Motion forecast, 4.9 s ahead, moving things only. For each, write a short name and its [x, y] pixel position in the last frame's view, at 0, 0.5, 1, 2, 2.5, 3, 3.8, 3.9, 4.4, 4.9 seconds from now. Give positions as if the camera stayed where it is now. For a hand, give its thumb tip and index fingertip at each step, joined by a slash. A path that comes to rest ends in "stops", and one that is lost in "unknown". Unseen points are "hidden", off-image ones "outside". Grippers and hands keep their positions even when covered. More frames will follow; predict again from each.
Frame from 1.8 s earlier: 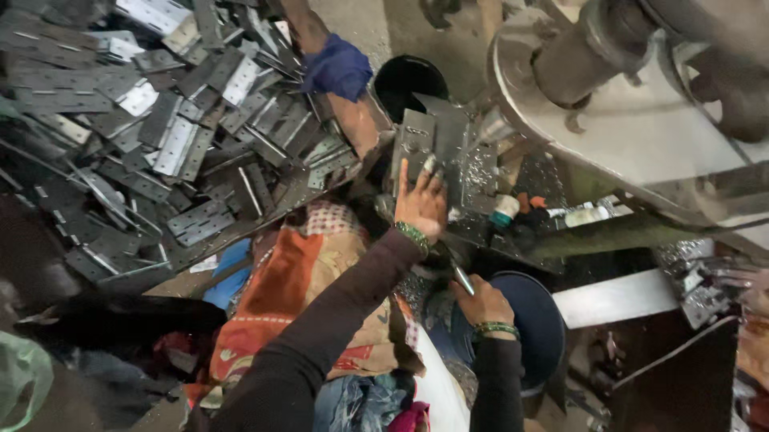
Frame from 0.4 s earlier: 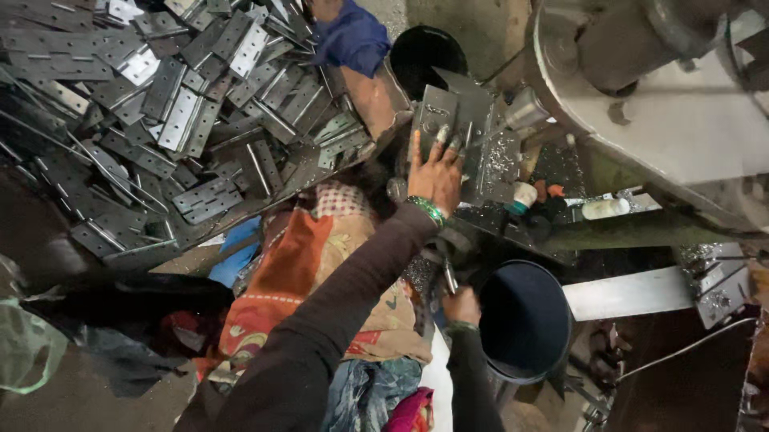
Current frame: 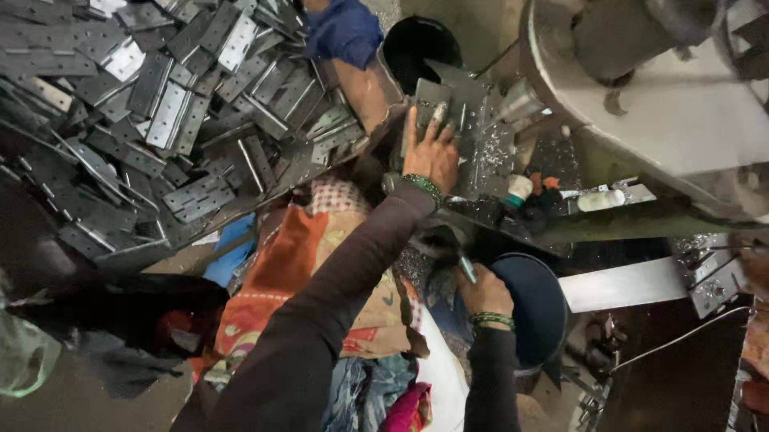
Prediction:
metal drill press lever handle: [467, 269] [465, 270] [467, 263] [443, 268] [459, 257] [457, 257] [463, 264] [449, 276] [461, 270] [464, 270]
steel hinge: [457, 125] [457, 120] [457, 110] [457, 109] [446, 170] [471, 148] [448, 148] [450, 145] [452, 151] [454, 139]
left hand: [453, 158]/[456, 136] [458, 149]/[456, 129] [453, 137]/[457, 112] [452, 136]/[454, 116] [442, 206]/[446, 169] [468, 174]/[464, 156] [447, 179]/[452, 149] [446, 175]/[453, 147] [449, 189]/[451, 161] [450, 171]/[451, 152]
right hand: [457, 278]/[475, 289] [456, 279]/[470, 284] [456, 269]/[470, 271] [432, 273]/[445, 288] [448, 261]/[460, 262] [446, 261]/[462, 261] [456, 273]/[470, 275] [445, 276]/[459, 283] [455, 281]/[464, 280] [454, 280]/[469, 278]

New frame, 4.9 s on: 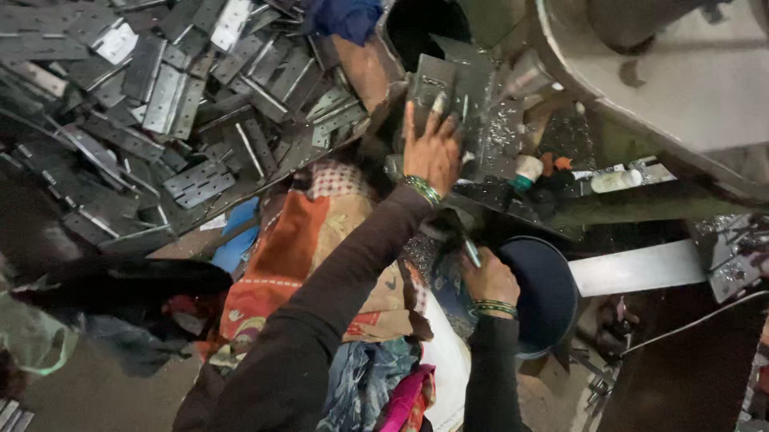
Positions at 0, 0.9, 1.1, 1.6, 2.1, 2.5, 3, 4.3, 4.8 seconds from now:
metal drill press lever handle: [472, 253] [455, 256] [472, 252] [468, 254] [463, 257] [446, 257] [444, 258] [462, 249] [459, 246]
steel hinge: [461, 118] [463, 116] [464, 110] [461, 97] [459, 101] [459, 107] [460, 94] hidden hidden
steel hinge: [250, 150] [250, 150] [250, 150] [250, 150] [250, 150] [250, 150] [250, 150] [239, 127] [258, 137]
left hand: [457, 151]/[458, 131] [454, 156]/[457, 135] [453, 145]/[459, 122] [454, 141]/[453, 121] [454, 149]/[456, 127] [452, 152]/[455, 129] [456, 137]/[454, 111] [264, 140]/[226, 103] [263, 137]/[243, 105]
right hand: [462, 263]/[478, 262] [443, 259]/[461, 270] [465, 262]/[479, 265] [458, 255]/[473, 265] [453, 256]/[467, 255] [437, 261]/[453, 273] [439, 263]/[452, 268] [452, 254]/[463, 254] [447, 249]/[460, 251]

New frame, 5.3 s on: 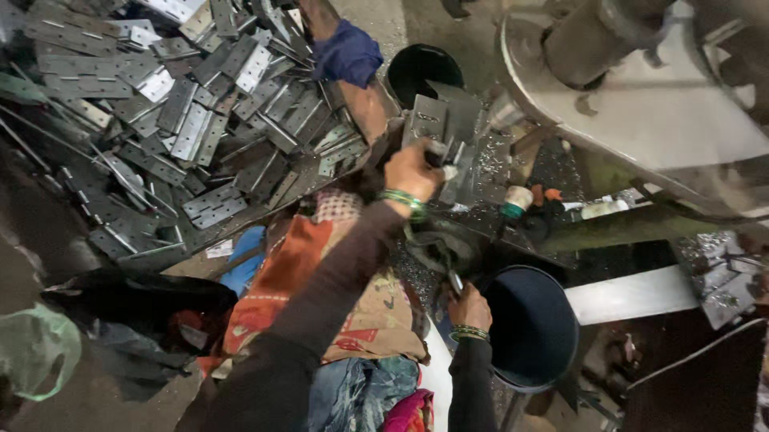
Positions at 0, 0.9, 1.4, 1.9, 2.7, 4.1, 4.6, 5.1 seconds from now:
metal drill press lever handle: [457, 283] [459, 286] [455, 284] [456, 283] [473, 281] [457, 289] [454, 288] [447, 291]
steel hinge: [447, 158] [449, 205] [457, 218] [449, 212] [452, 163] [458, 145] stops
left hand: [448, 173]/[435, 151] [443, 234]/[461, 211] [451, 248]/[467, 228] [454, 240]/[465, 217] [455, 189]/[453, 166] [459, 173]/[459, 151] [456, 172]/[450, 156] [456, 181]/[451, 165]
right hand: [449, 289]/[462, 288] [449, 288]/[462, 292] [444, 289]/[459, 292] [446, 288]/[461, 294] [471, 290]/[481, 289] [448, 292]/[464, 303] [443, 288]/[458, 302] [443, 299]/[459, 305]

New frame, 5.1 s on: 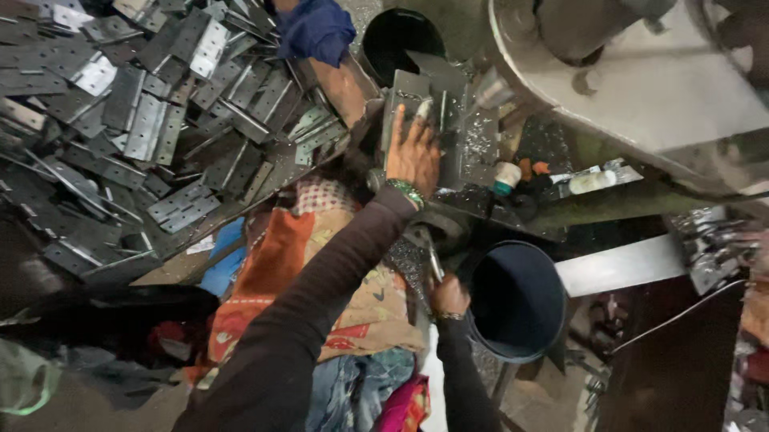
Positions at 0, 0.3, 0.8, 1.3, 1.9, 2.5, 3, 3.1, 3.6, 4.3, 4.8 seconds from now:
metal drill press lever handle: [436, 268] [455, 265] [445, 263] [450, 253] [452, 250] [460, 256] [459, 254] [458, 253] [453, 265] [435, 264] [443, 263]
steel hinge: [439, 118] [437, 113] [437, 106] [431, 174] [445, 157] [446, 171] [440, 154] [436, 151] [434, 143] [436, 141] [438, 130]
left hand: [440, 158]/[434, 140] [440, 149]/[430, 131] [438, 139]/[430, 109] [431, 197]/[444, 192] [443, 196]/[447, 178] [430, 209]/[436, 166] [433, 185]/[443, 161] [433, 193]/[444, 159] [432, 173]/[430, 150] [430, 181]/[430, 157] [432, 166]/[435, 142]
right hand: [433, 275]/[449, 280] [446, 275]/[461, 276] [435, 272]/[449, 273] [441, 257]/[456, 255] [441, 259]/[458, 262] [447, 257]/[464, 262] [448, 256]/[464, 260] [447, 256]/[465, 260] [443, 271]/[455, 271] [432, 271]/[443, 271] [437, 275]/[456, 279]

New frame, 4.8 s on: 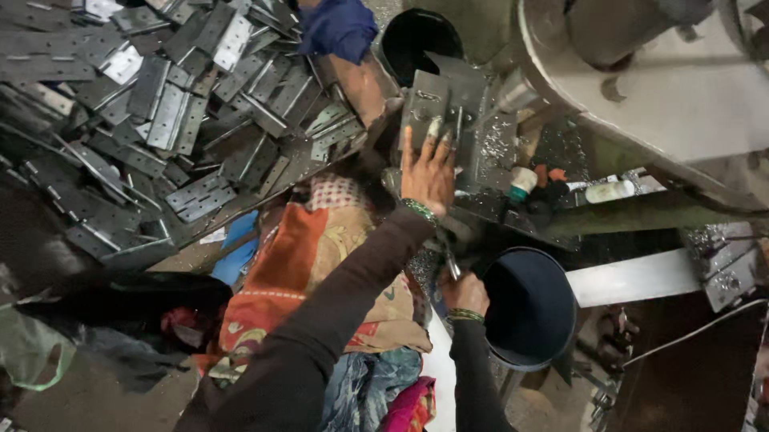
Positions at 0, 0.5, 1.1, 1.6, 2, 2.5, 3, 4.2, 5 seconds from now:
metal drill press lever handle: [453, 266] [466, 265] [455, 266] [459, 264] [457, 259] [460, 250] [461, 256] [459, 258] [459, 268]
steel hinge: [455, 132] [456, 131] [457, 117] [456, 108] [455, 103] [384, 166] hidden hidden hidden
steel hinge: hidden hidden hidden hidden hidden hidden [226, 136] [451, 141] [457, 147]
left hand: [448, 168]/[452, 144] [451, 176]/[451, 155] [449, 156]/[451, 135] [449, 148]/[451, 126] [447, 155]/[447, 143] [388, 191]/[390, 166] [248, 142]/[228, 107] [458, 163]/[452, 133] [453, 171]/[454, 154]
right hand: [447, 278]/[465, 283] [458, 270]/[471, 273] [448, 273]/[463, 281] [450, 268]/[464, 276] [448, 267]/[460, 269] [449, 258]/[463, 258] [449, 260]/[463, 262] [449, 265]/[462, 264] [446, 269]/[464, 280]

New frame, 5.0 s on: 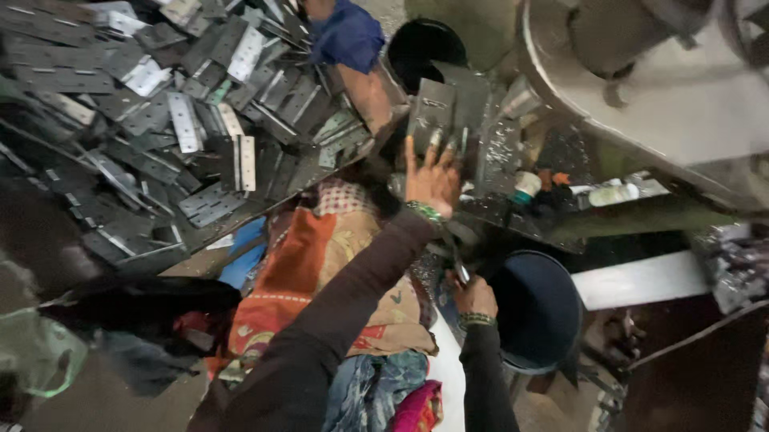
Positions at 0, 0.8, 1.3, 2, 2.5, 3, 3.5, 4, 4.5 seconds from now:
metal drill press lever handle: [463, 274] [474, 269] [474, 268] [471, 267] [474, 263] [465, 268] [465, 256] [464, 258] [477, 256]
steel hinge: [459, 154] [459, 146] [463, 127] [460, 122] [462, 116] [463, 109] [441, 173] [475, 162] [452, 152]
left hand: [456, 177]/[457, 160] [455, 174]/[456, 155] [460, 166]/[458, 143] [457, 157]/[458, 137] [455, 149]/[459, 128] [459, 136]/[461, 113] [442, 203]/[456, 192] [476, 198]/[476, 171] [456, 176]/[451, 166]
right hand: [450, 274]/[468, 286] [466, 277]/[483, 283] [467, 274]/[478, 271] [466, 276]/[474, 275] [468, 273]/[482, 276] [454, 277]/[471, 282] [457, 262]/[472, 263] [454, 265]/[471, 264] [471, 263]/[486, 266]

